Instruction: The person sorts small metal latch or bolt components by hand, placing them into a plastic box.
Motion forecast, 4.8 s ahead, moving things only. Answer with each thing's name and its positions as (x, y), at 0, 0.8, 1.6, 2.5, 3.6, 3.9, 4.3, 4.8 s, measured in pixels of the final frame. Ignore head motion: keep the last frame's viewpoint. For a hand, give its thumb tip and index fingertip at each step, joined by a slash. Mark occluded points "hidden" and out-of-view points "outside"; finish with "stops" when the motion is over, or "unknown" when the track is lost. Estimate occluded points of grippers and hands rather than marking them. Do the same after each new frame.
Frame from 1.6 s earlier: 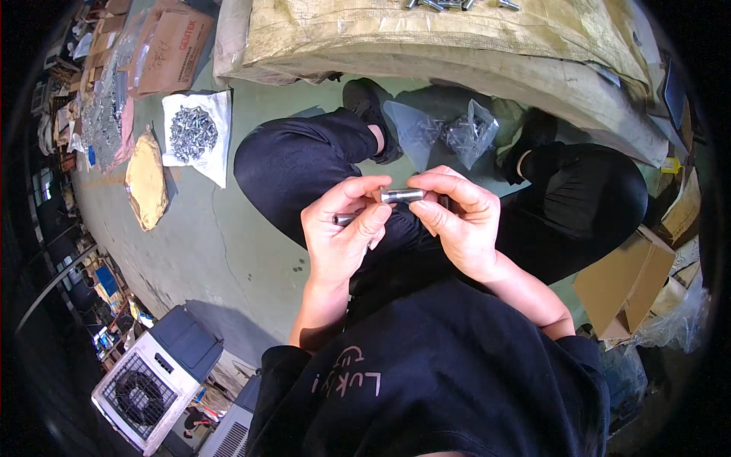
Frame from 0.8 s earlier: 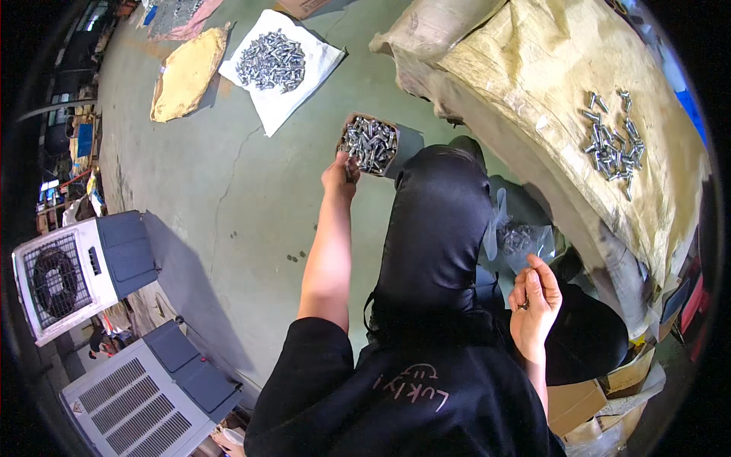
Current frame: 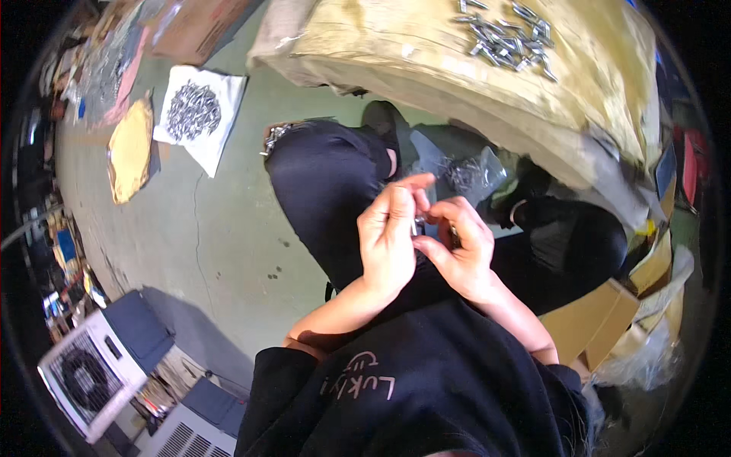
silver flat-head bolt: (418, 224) (446, 213) (447, 217) (446, 218) (454, 228) (450, 230) (445, 233) (450, 242)
silver flat-head bolt: hidden hidden (403, 224) (398, 225) (415, 236) hidden hidden hidden
left hand: (401, 189)/(427, 181) (428, 214)/(431, 194) (427, 223)/(430, 198) (434, 228)/(423, 186) (451, 241)/(444, 197) (449, 234)/(445, 224) (439, 215)/(446, 221) (448, 233)/(456, 223)
right hand: (414, 241)/(431, 213) (455, 228)/(458, 212) (456, 231)/(456, 212) unknown

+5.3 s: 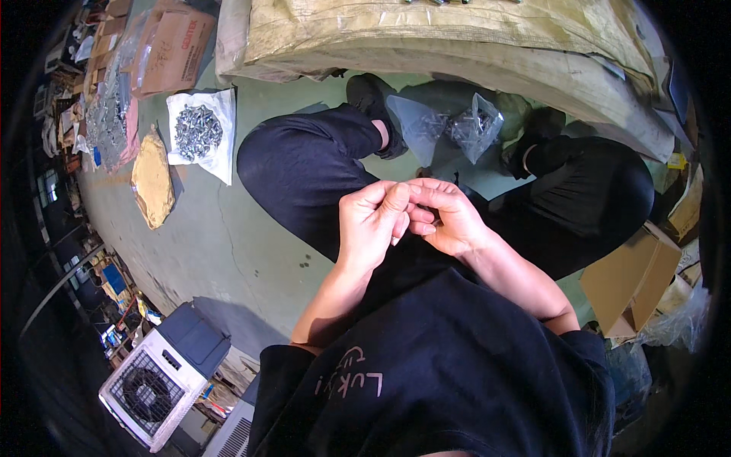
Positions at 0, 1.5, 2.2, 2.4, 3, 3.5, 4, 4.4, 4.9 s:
silver flat-head bolt: hidden (421, 204) (448, 202) hidden hidden hidden hidden hidden hidden
silver flat-head bolt: hidden (393, 223) (388, 203) (400, 193) (408, 184) (406, 183) (407, 184) (403, 183) (409, 184)
silver flat-head bolt: hidden (387, 238) (386, 222) (385, 222) (383, 222) (374, 221) (366, 220) (359, 220) hidden
left hand: (404, 186)/(416, 195) (364, 171)/(425, 191) (329, 169)/(393, 142) (374, 197)/(387, 135) (385, 183)/(394, 167) (384, 191)/(387, 167) (394, 199)/(386, 168) stops
right hand: (416, 186)/(404, 189) (426, 190)/(402, 194) (440, 173)/(436, 185) (402, 209)/(402, 188) (423, 189)/(412, 173) (423, 190)/(412, 171) (425, 188)/(413, 170) (426, 184)/(413, 168) (425, 196)/(416, 175)

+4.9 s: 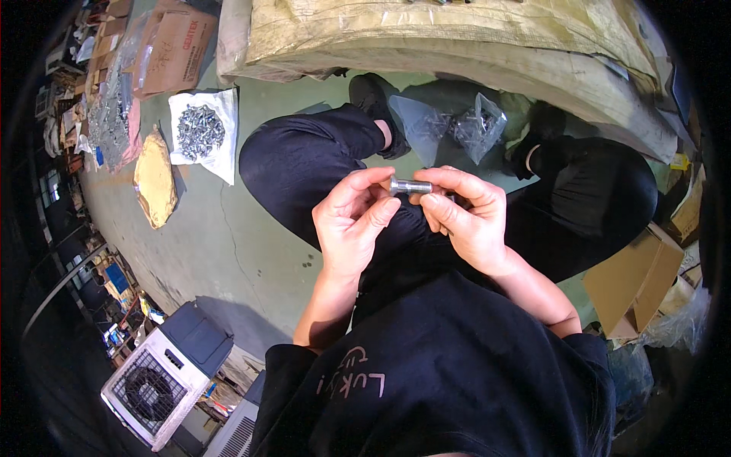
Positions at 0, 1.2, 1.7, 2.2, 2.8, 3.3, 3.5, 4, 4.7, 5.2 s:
silver flat-head bolt: (410, 186) (238, 191) hidden hidden hidden hidden hidden hidden hidden hidden
silver flat-head bolt: hidden (244, 243) (384, 197) (408, 181) (398, 180) (399, 182) (399, 184) (396, 187) (291, 180) (296, 173)
left hand: (397, 200)/(388, 171) (204, 240)/(235, 200) (360, 206)/(368, 142) (399, 202)/(392, 169) (384, 192)/(381, 164) (386, 196)/(376, 168) (386, 197)/(380, 170) (382, 201)/(375, 171) (271, 191)/(277, 171) (287, 168)/(284, 168)
right hand: (427, 198)/(418, 176) (380, 207)/(371, 189) (396, 205)/(394, 192) (421, 186)/(411, 169) (420, 184)/(406, 167) (418, 189)/(406, 167) (416, 194)/(405, 170) (413, 198)/(404, 175) (431, 186)/(420, 152) (434, 146)/(426, 136)

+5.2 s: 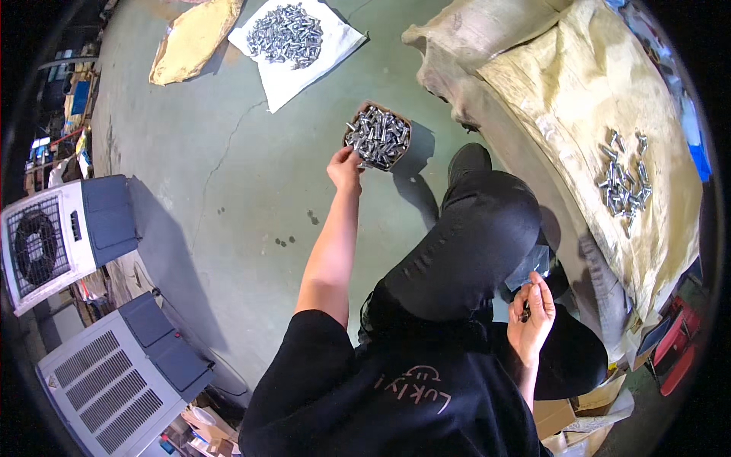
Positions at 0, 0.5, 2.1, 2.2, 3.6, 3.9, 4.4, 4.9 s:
handful of silver bolts: hidden hidden (606, 173) (606, 173) (612, 187) (612, 187) (608, 185) (601, 112)
clear plastic bag of bolts: (529, 267) hidden (525, 257) stops
left hand: (355, 153)/(349, 149) (370, 171)/(362, 166) (610, 166)/(620, 152) (612, 175)/(625, 163) (601, 204)/(616, 184) (603, 201)/(617, 186) (603, 195)/(613, 184) (611, 98)/(619, 107)
right hand: (537, 286)/(534, 272) (531, 268)/(528, 260) (524, 272)/(522, 266) (522, 274)/(520, 267) (504, 266)/(512, 263) (507, 269)/(517, 262) (513, 267)/(522, 256) (513, 262)/(523, 250)

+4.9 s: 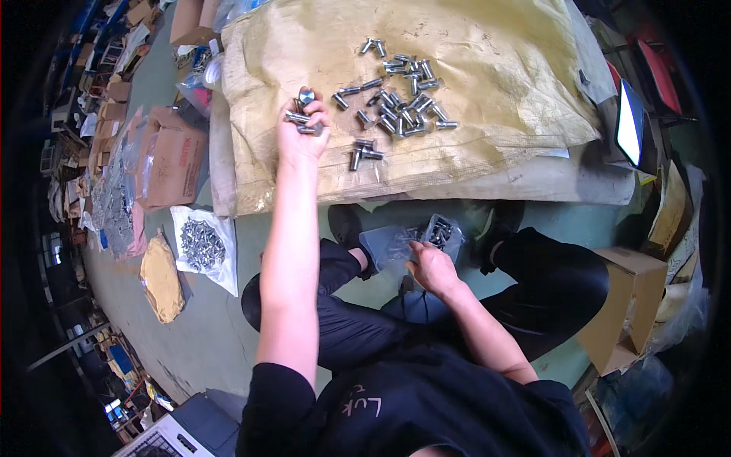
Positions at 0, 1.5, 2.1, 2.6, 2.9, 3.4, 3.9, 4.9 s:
handful of silver bolts: (304, 115) (383, 325) (380, 329) (253, 331) (288, 292) (262, 337) (347, 358) (366, 329)
small bunch of silver bolts: hidden hidden hidden hidden hidden hidden (350, 327) (399, 312)
left hand: (294, 97)/(302, 90) (368, 294)/(397, 300) (375, 306)/(397, 306) (240, 324)/(246, 316) (280, 285)/(284, 283) (250, 326)/(265, 327) (347, 329)/(364, 349) (380, 332)/(380, 315)
right hand: (410, 264)/(413, 244) (400, 292)/(383, 286) (397, 300)/(380, 293) (387, 281)/(379, 270) (397, 273)/(393, 267) (364, 284)/(358, 275) (352, 336)/(342, 325) (376, 319)/(372, 308)

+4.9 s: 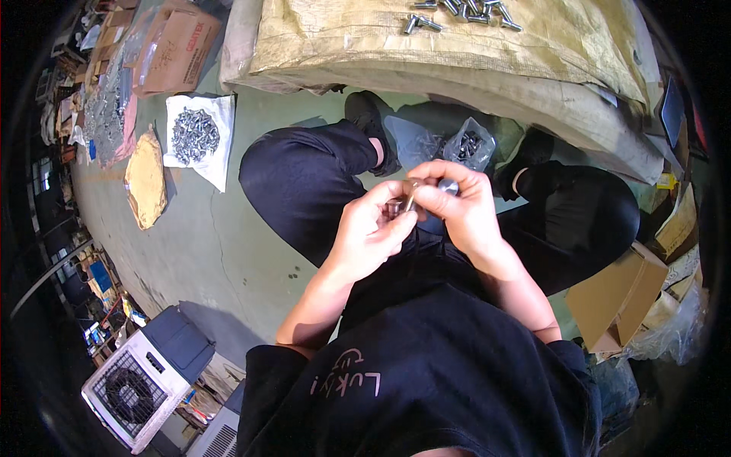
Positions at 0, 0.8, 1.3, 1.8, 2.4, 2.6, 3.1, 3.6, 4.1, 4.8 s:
handful of silver bolts: (394, 209) (389, 247) (378, 232) (392, 233) (389, 207) (392, 204) (398, 204) (406, 198) (415, 210) (420, 217)
small bunch of silver bolts: (447, 187) (440, 208) (454, 188) (431, 208) (444, 177) (446, 180) (456, 184) (450, 205) (444, 202) (448, 184)
left hand: (411, 215)/(415, 194) (405, 217)/(411, 168) (378, 219)/(397, 155) (372, 167)/(394, 143) (395, 172)/(412, 157) (394, 168)/(411, 157) (400, 188)/(412, 160) (425, 197)/(414, 158) (416, 186)/(429, 181) (417, 179)/(434, 185)
right hand: (417, 190)/(411, 178) (416, 220)/(398, 211) (441, 196)/(434, 190) (401, 219)/(402, 207) (458, 150)/(438, 151) (459, 158)/(440, 161) (459, 165)/(452, 182) (442, 181)/(438, 199) (430, 204)/(426, 199) (434, 194)/(438, 172)

